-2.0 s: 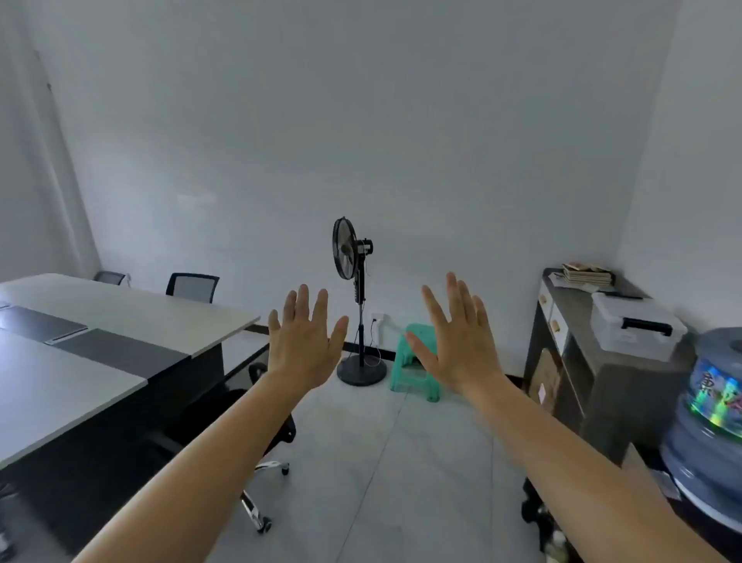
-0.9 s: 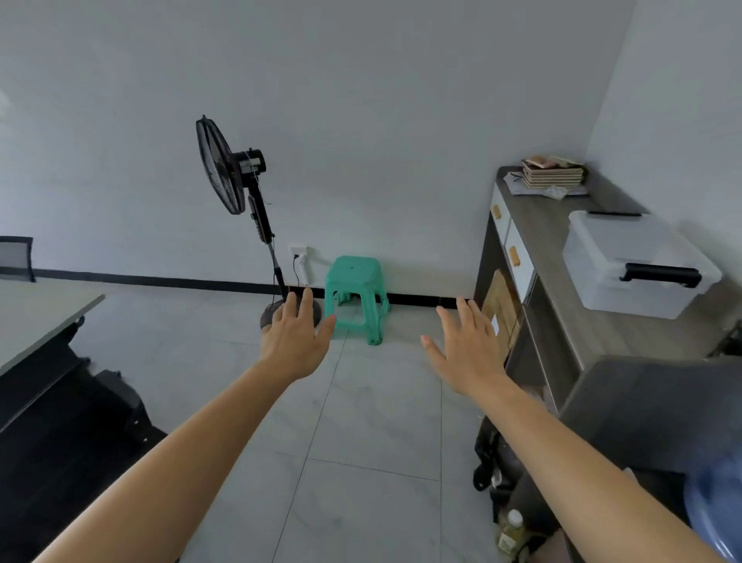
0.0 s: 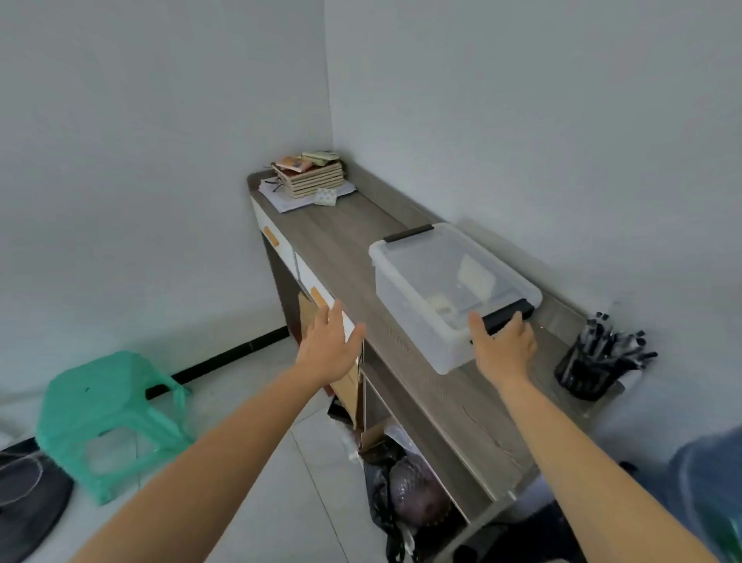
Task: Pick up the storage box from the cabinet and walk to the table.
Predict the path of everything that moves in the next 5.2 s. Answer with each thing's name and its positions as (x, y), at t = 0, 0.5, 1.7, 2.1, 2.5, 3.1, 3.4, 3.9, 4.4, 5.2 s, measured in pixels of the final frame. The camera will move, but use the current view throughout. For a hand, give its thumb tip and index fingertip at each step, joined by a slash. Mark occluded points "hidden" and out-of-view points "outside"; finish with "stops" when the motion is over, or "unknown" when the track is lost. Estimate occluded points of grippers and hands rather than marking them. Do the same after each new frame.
clear plastic storage box with black latches: (450, 300) (412, 283) (298, 275) (17, 480) hidden hidden hidden hidden hidden hidden
clear plastic box lid: (454, 277) (418, 262) (296, 266) (2, 477) hidden hidden hidden hidden hidden hidden
small white remote control: (441, 306) (441, 306) (309, 280) (95, 472) outside hidden hidden hidden hidden hidden
left hand: (365, 321)/(338, 299) (375, 243)/(354, 230) (224, 282)/(214, 283) outside unknown
right hand: (471, 314)/(520, 310) (471, 276)/(483, 257) (356, 262)/(362, 240) (137, 396)/(129, 354) outside unknown

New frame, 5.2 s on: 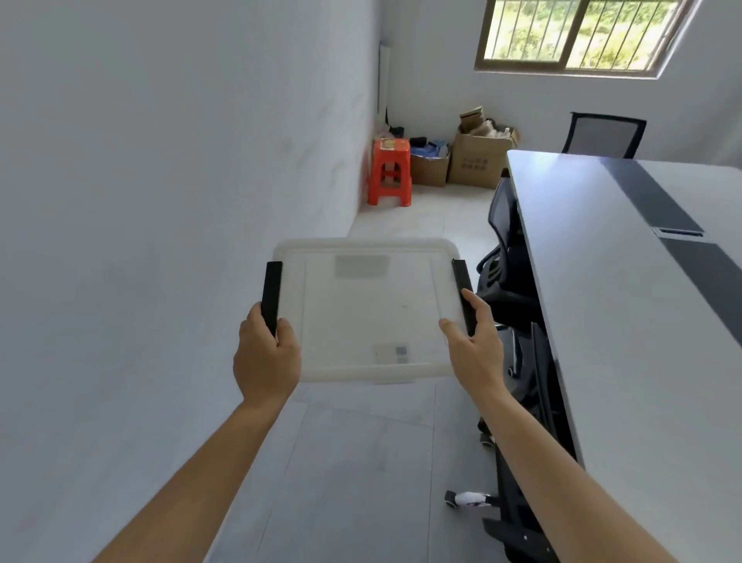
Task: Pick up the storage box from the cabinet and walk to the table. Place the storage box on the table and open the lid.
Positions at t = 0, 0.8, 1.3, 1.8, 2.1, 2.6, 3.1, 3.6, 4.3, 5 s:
clear plastic storage box with black latches: (366, 312) (453, 135) (475, 120) (515, 106) (519, 100) (556, 108) (599, 140) (608, 152) stops
clear plastic box lid: (366, 305) (452, 136) (476, 123) (516, 110) (521, 104) (559, 114) (602, 146) (611, 158) (619, 159) (620, 151)
small white remote control: (392, 353) (461, 170) (475, 148) (513, 132) (517, 123) (548, 132) (583, 164) (589, 175) (596, 179) (596, 179)
left hand: (279, 320)/(269, 306) (405, 137)/(399, 134) (442, 115)/(441, 114) (487, 102)/(485, 102) (495, 95)/(495, 93) (539, 102)/(541, 103) (585, 133)/(583, 136) (601, 145)/(599, 149) (607, 144)/(607, 148) (606, 137)/(607, 142)
right hand: (444, 318)/(463, 287) (493, 145)/(508, 133) (502, 133)/(518, 128) (539, 118)/(554, 114) (540, 112)/(554, 109) (569, 123)/(584, 123) (608, 156)/(618, 160) (612, 166)/(619, 172) (619, 174)/(623, 183) (623, 159)/(627, 169)

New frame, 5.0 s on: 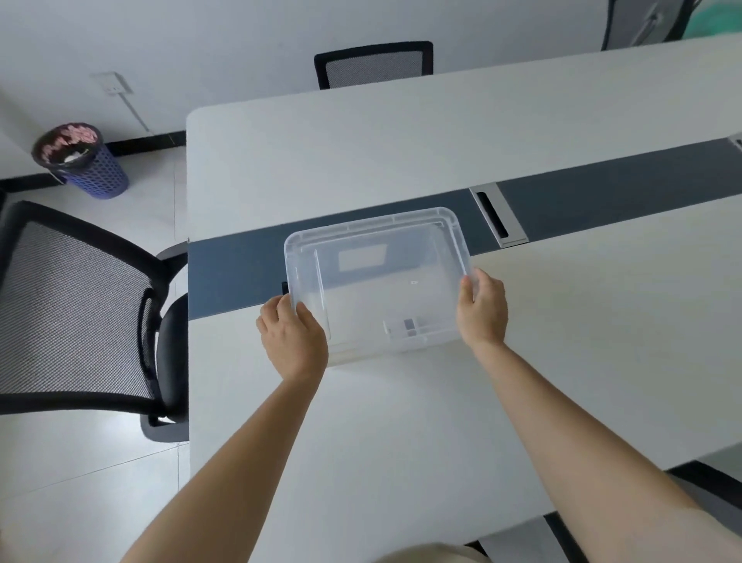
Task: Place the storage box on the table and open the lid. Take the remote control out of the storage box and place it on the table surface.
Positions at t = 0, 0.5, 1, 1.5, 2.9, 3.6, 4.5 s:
clear plastic box lid: (378, 279) (442, 390) (420, 439) (413, 434) stops
small white remote control: (402, 329) (402, 329) (402, 329) (402, 329) (404, 327) (399, 308) (358, 359)
left hand: (294, 308)/(294, 303) (358, 403)/(344, 397) (342, 455)/(337, 451) (298, 380)/(284, 370) (350, 317)/(326, 286) (348, 321)/(326, 287) (337, 362)/(333, 346)
right hand: (468, 277)/(474, 271) (523, 408)/(540, 401) (496, 450)/(513, 436) (479, 390)/(495, 369) (410, 333)/(412, 306) (404, 313)/(401, 309) (378, 363)/(379, 332)

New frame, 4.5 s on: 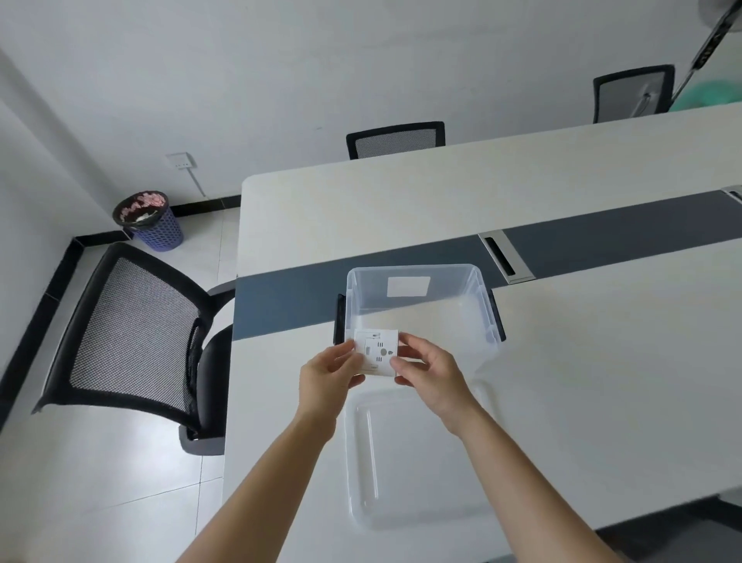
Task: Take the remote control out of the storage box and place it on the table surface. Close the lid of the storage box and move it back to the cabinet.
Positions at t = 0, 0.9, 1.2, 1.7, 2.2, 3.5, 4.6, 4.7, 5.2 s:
clear plastic box lid: (424, 453) (424, 453) (424, 453) (424, 453) (424, 453) (424, 453) (413, 407) (414, 386) (414, 308)
small white remote control: (376, 352) (372, 352) (355, 346) (326, 291) (288, 298) (276, 296) stops
left hand: (359, 357)/(356, 347) (358, 351)/(362, 358) (338, 344)/(342, 350) (286, 360)/(272, 342) (288, 376)/(277, 354) (321, 394)/(301, 384) (343, 422)/(326, 393) (339, 400)/(324, 366) (346, 323)/(348, 311)
right hand: (392, 357)/(394, 335) (382, 359)/(395, 327) (356, 375)/(370, 324) (317, 305)/(337, 280) (286, 309)/(288, 282) (374, 324)/(383, 303) (484, 419)/(497, 418) (486, 398)/(497, 395) (491, 314)/(495, 297)

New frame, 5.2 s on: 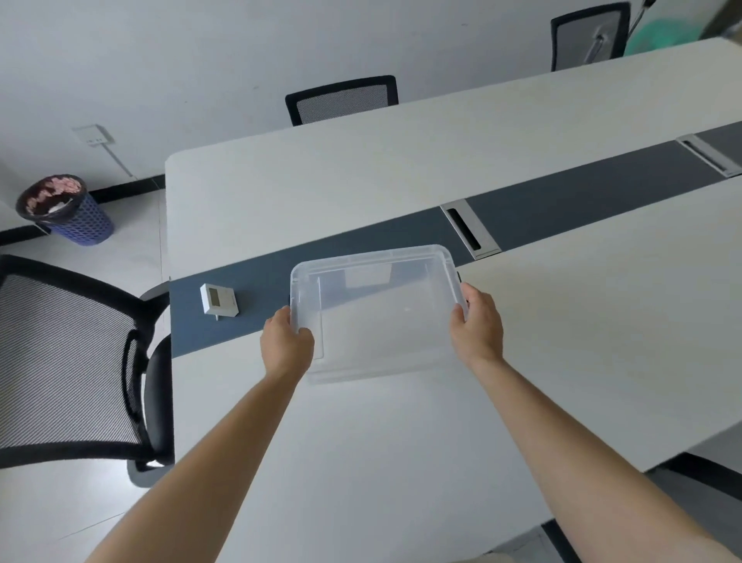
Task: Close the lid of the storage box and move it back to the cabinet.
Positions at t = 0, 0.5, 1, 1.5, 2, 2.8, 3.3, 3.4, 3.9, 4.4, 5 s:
clear plastic storage box with black latches: (377, 317) (375, 306) (375, 340) (372, 379) (372, 379) (372, 379) (372, 379) (372, 379) (387, 372) (668, 372) outside
clear plastic box lid: (376, 306) (374, 296) (375, 330) (372, 370) (372, 370) (372, 370) (372, 370) (372, 370) (388, 365) (674, 360) outside
left hand: (299, 334)/(300, 318) (302, 310)/(298, 294) (297, 351)/(291, 330) (294, 390)/(262, 380) (329, 409)/(287, 405) (330, 412)/(286, 401) (327, 411)/(276, 386) (326, 410)/(274, 387) (324, 392)/(286, 368) (544, 353)/(489, 299) outside
right hand: (460, 306)/(463, 285) (457, 294)/(454, 279) (462, 334)/(458, 315) (456, 373)/(478, 357) (429, 387)/(459, 387) (431, 394)/(462, 382) (434, 391)/(471, 358) (434, 390)/(471, 356) (457, 385)/(499, 358) outside unknown

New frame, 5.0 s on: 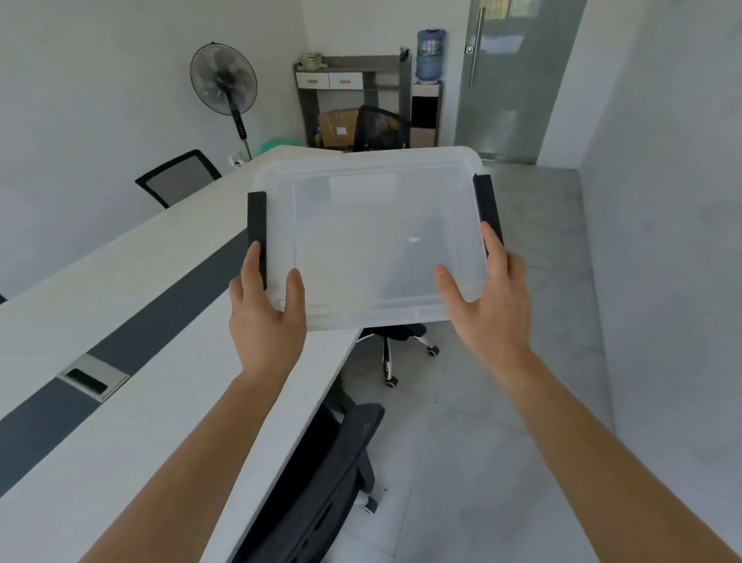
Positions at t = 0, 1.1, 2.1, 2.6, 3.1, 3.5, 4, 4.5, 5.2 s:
clear plastic storage box with black latches: (373, 240) (543, 71) (492, 44) (457, 37) (426, 32) (411, 33) (379, 46) (373, 37) (376, 50)
clear plastic box lid: (373, 231) (543, 67) (492, 41) (456, 35) (425, 30) (411, 32) (378, 44) (372, 36) (376, 48)
left hand: (292, 270)/(252, 241) (509, 80)/(494, 70) (475, 47)/(465, 42) (444, 39)/(435, 36) (415, 35)/(407, 31) (402, 34)/(395, 31) (370, 46)/(363, 44) (363, 37)/(357, 35) (367, 49)/(363, 48)
right hand: (441, 269)/(486, 224) (570, 81)/(593, 65) (508, 48)/(520, 39) (471, 39)/(477, 32) (438, 33)/(443, 27) (422, 34)/(427, 30) (388, 43)/(390, 40) (381, 38)/(386, 35) (383, 48)/(390, 47)

